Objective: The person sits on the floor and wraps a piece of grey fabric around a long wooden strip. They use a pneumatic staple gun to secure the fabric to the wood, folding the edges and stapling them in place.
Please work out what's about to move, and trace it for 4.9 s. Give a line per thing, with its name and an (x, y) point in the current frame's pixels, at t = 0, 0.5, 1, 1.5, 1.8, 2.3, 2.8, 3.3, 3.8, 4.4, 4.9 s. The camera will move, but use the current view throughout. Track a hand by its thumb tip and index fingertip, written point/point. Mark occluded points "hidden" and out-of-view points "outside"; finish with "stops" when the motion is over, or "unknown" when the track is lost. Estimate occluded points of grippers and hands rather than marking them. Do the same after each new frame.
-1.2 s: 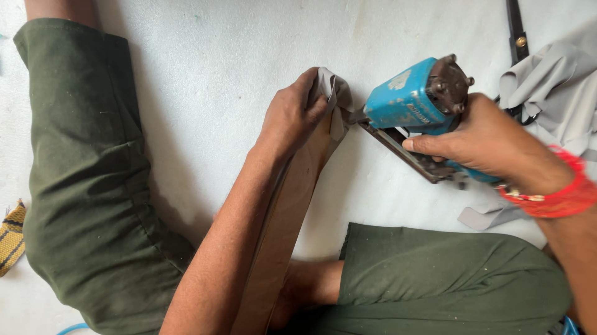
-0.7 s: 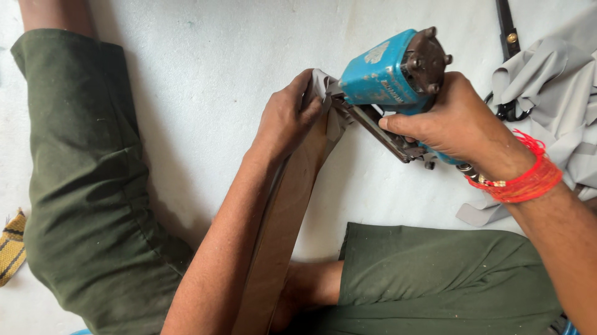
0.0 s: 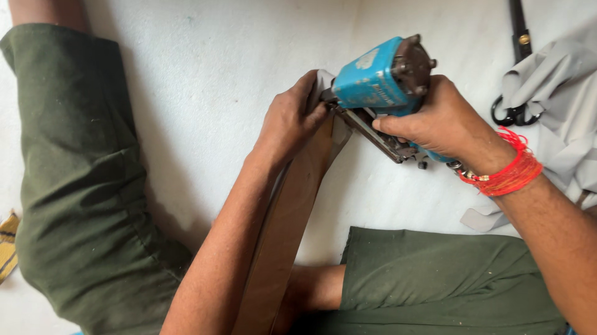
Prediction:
blue pneumatic staple gun: (392, 98) (391, 103) (436, 128) (441, 123) stops
wooden strip with grey fabric: (287, 207) (291, 211) (278, 224) (320, 232) (336, 255) (276, 264) (335, 268) (297, 236) stops
left hand: (327, 108)/(315, 70) (328, 112)/(313, 66) (303, 161)/(276, 108) (309, 217)/(319, 158) (315, 222)/(326, 165) (326, 221)/(333, 172) (338, 226)/(337, 175) (362, 117)/(346, 73) (364, 141)/(345, 88) (356, 160)/(344, 98) (353, 162)/(342, 101)
right hand: (381, 123)/(384, 115) (380, 130)/(381, 112) (425, 139)/(425, 132) (347, 142)/(340, 148) (345, 149)/(342, 152) (345, 145)/(355, 158) (348, 157)/(350, 157) (355, 158)/(352, 150) (361, 158)/(349, 153) (359, 169)/(348, 162) (356, 169)/(346, 166)

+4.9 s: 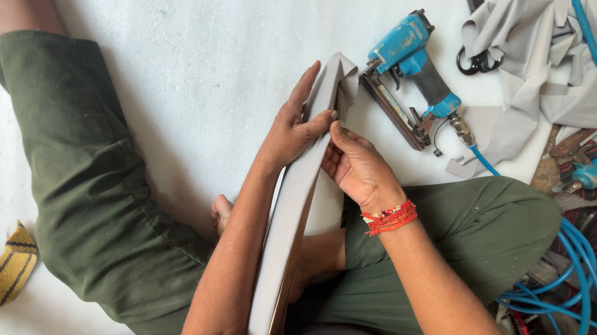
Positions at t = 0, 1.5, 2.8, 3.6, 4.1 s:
blue pneumatic staple gun: (413, 76) (413, 76) (413, 76) (416, 100) (360, 113)
left hand: (335, 118)/(317, 63) (343, 73)/(314, 26) (309, 122)/(300, 78) (303, 128)/(290, 79) (305, 129)/(281, 80)
right hand: (338, 124)/(329, 125) (338, 116)/(334, 121) (352, 103)/(352, 96) (413, 146)/(413, 106) (360, 141)/(361, 115)

